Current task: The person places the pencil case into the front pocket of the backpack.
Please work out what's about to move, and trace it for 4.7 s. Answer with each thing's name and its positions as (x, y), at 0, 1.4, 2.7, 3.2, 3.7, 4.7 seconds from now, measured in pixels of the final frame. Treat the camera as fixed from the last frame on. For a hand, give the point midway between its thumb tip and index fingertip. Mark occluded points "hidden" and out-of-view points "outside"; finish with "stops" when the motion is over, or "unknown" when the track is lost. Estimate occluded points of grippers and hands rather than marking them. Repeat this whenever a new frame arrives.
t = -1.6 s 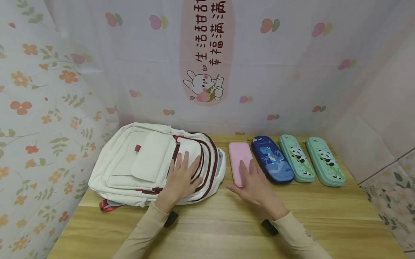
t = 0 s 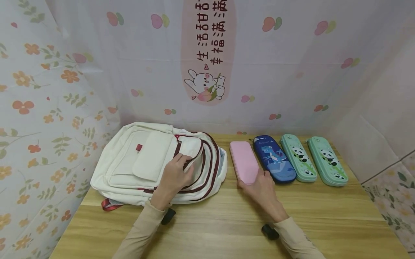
pink pencil case: (244, 162) (228, 157) (194, 168) (185, 169) (179, 169) (171, 171)
left hand: (194, 163) (173, 152) (150, 153) (146, 154) stops
right hand: (252, 175) (240, 170) (208, 174) (200, 172) (194, 171) (181, 176)

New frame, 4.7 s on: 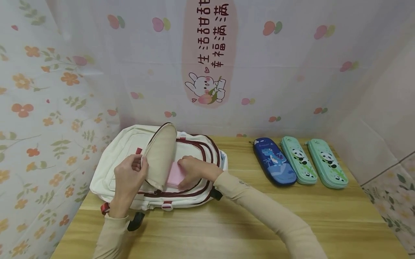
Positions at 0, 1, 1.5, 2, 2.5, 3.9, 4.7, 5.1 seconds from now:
blue dinosaur pencil case: (274, 160) (274, 160) (274, 160) (274, 160) (274, 160) (274, 159) (272, 156) (265, 152)
left hand: (144, 159) (146, 160) (147, 161) (149, 162) (151, 162) (154, 163) stops
right hand: (182, 179) (184, 170) (201, 161) (226, 156) (252, 157) (281, 174) (282, 170) (276, 164)

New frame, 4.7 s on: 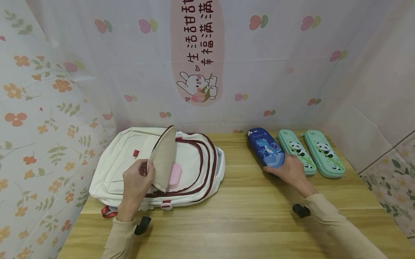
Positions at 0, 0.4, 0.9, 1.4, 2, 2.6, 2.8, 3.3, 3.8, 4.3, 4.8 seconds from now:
blue dinosaur pencil case: (266, 150) (258, 146) (243, 144) (223, 146) (207, 152) (197, 154) (193, 153) (189, 152) (186, 151) (183, 151) (181, 151)
left hand: (152, 163) (152, 163) (151, 162) (151, 163) (151, 163) (151, 163) (152, 163) (152, 163) (155, 160) (158, 159) (159, 159)
right hand: (278, 163) (272, 158) (259, 156) (242, 156) (225, 158) (214, 156) (211, 155) (208, 152) (203, 151) (197, 152) (193, 153)

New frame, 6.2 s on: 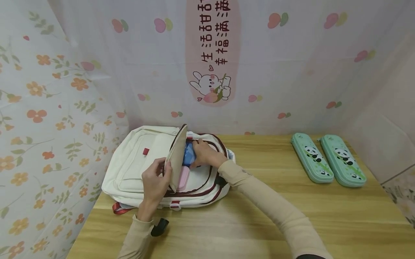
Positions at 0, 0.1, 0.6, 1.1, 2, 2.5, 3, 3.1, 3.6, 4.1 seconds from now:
right hand: (193, 156) (194, 156) (202, 155) (216, 151) (251, 147) (273, 151) (291, 156) (294, 156) (315, 162) (323, 170)

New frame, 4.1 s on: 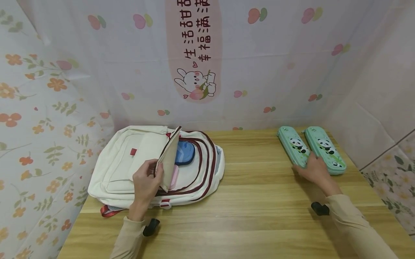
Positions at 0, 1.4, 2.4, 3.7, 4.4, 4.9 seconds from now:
mint green panda pencil case: (296, 147) (278, 142) (249, 144) (214, 163) (201, 171) (194, 170)
left hand: (161, 164) (160, 163) (160, 163) (162, 163) (160, 158) (156, 153)
right hand: (307, 161) (293, 155) (266, 157) (235, 172) (226, 175) (220, 171)

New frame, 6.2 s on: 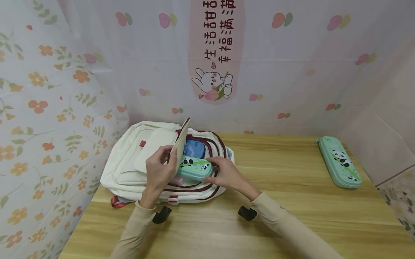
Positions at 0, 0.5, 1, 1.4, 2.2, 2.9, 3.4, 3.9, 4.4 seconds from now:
right hand: (207, 170) (198, 167) (193, 166) (196, 166) (216, 162) (249, 157) (273, 158) (306, 159) (335, 164)

